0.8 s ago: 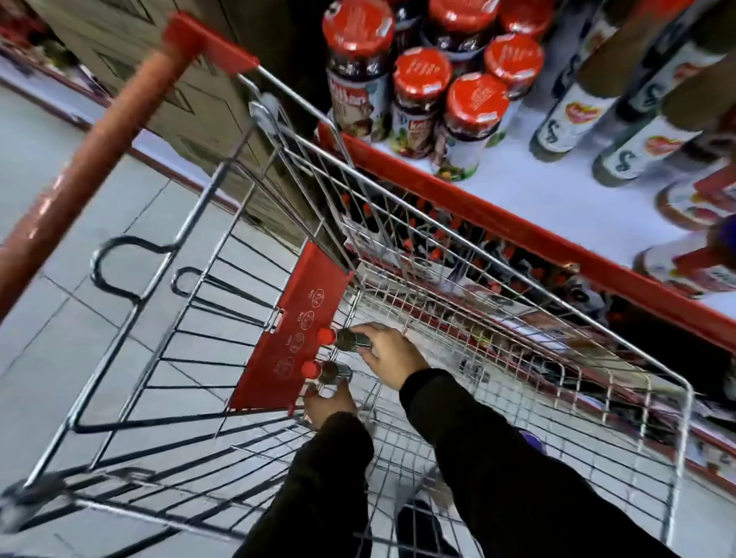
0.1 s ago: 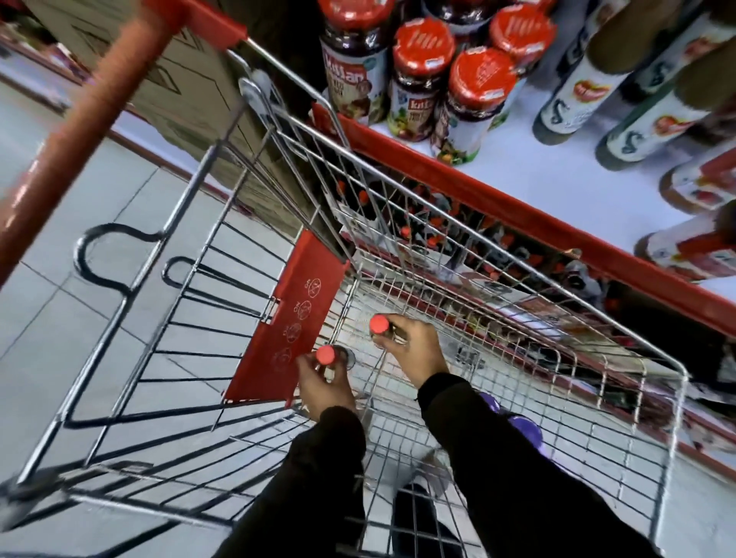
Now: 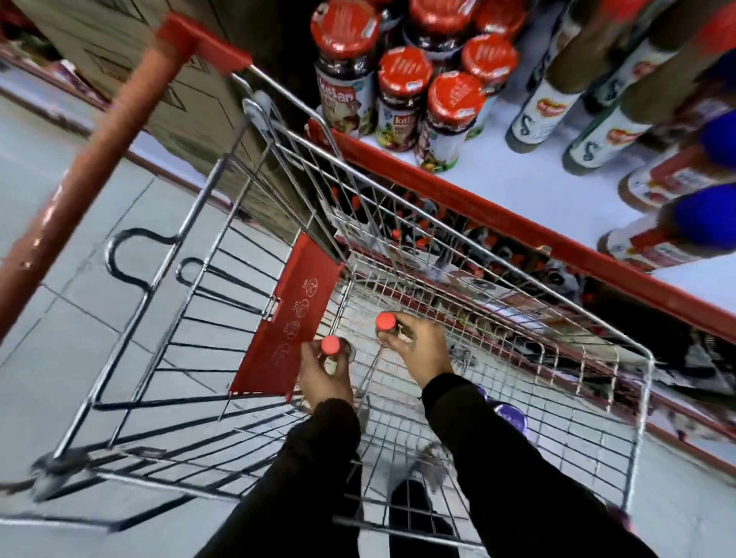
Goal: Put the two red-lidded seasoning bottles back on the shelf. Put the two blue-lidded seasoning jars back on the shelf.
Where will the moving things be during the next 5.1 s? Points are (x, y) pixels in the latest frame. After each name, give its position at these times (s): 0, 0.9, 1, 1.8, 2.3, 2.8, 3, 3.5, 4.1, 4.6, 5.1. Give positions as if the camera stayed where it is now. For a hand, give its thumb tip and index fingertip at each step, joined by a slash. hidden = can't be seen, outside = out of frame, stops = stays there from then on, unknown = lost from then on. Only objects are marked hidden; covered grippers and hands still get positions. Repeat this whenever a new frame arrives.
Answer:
red-capped green sauce bottle: (335, 349) (497, 163) (518, 132) (508, 150) stops
red-capped green sauce bottle: (389, 326) (605, 202) (614, 177) (587, 181) stops
blue-lidded jar with dark contents: (481, 392) (481, 392) (481, 392) (481, 392) (481, 392) (467, 397) (465, 396) (488, 388) (668, 372) outside outside
blue-lidded jar with orange label: (508, 420) (508, 420) (508, 420) (508, 420) (508, 420) (503, 417) (503, 415) (564, 431) outside outside outside
left hand: (346, 352)/(329, 349) (555, 154)/(531, 125) (575, 119)/(558, 93) (562, 159)/(534, 110) (497, 354)/(496, 309) (459, 419)/(457, 379) (464, 414)/(462, 383) (502, 418)/(479, 378) (707, 421)/(659, 356) outside outside
right hand: (378, 338)/(384, 317) (646, 186)/(664, 172) (652, 157)/(677, 138) (649, 191)/(684, 159) (541, 381)/(562, 348) (502, 447)/(512, 405) (502, 438)/(508, 404) (535, 440)/(563, 418) outside outside outside

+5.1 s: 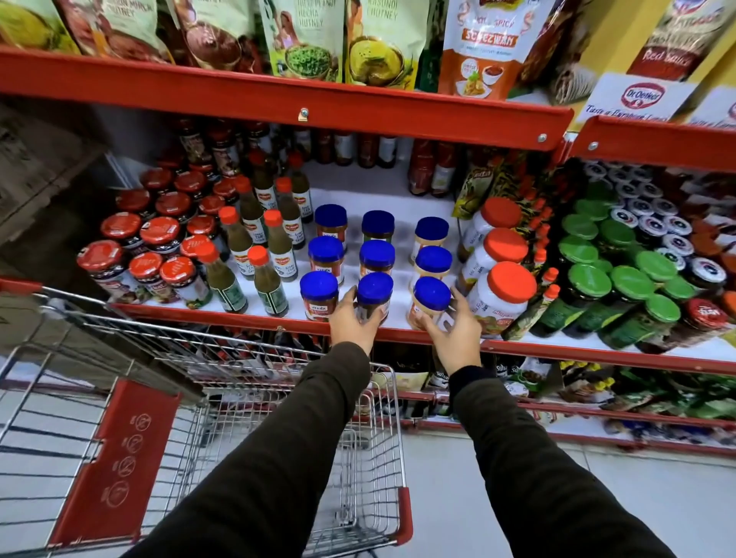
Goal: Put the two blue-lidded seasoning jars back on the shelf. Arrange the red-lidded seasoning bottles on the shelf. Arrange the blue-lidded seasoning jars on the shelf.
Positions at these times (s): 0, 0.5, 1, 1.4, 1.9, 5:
left hand: (381, 311)/(361, 289) (279, 313)/(270, 283) (221, 278)/(214, 255) (220, 273)/(213, 259) (210, 273)/(212, 252) (350, 310)/(373, 312)
right hand: (418, 317)/(446, 291) (318, 293)/(341, 257) (245, 271)/(266, 259) (256, 275)/(261, 260) (251, 271)/(260, 257) (446, 316)/(427, 314)

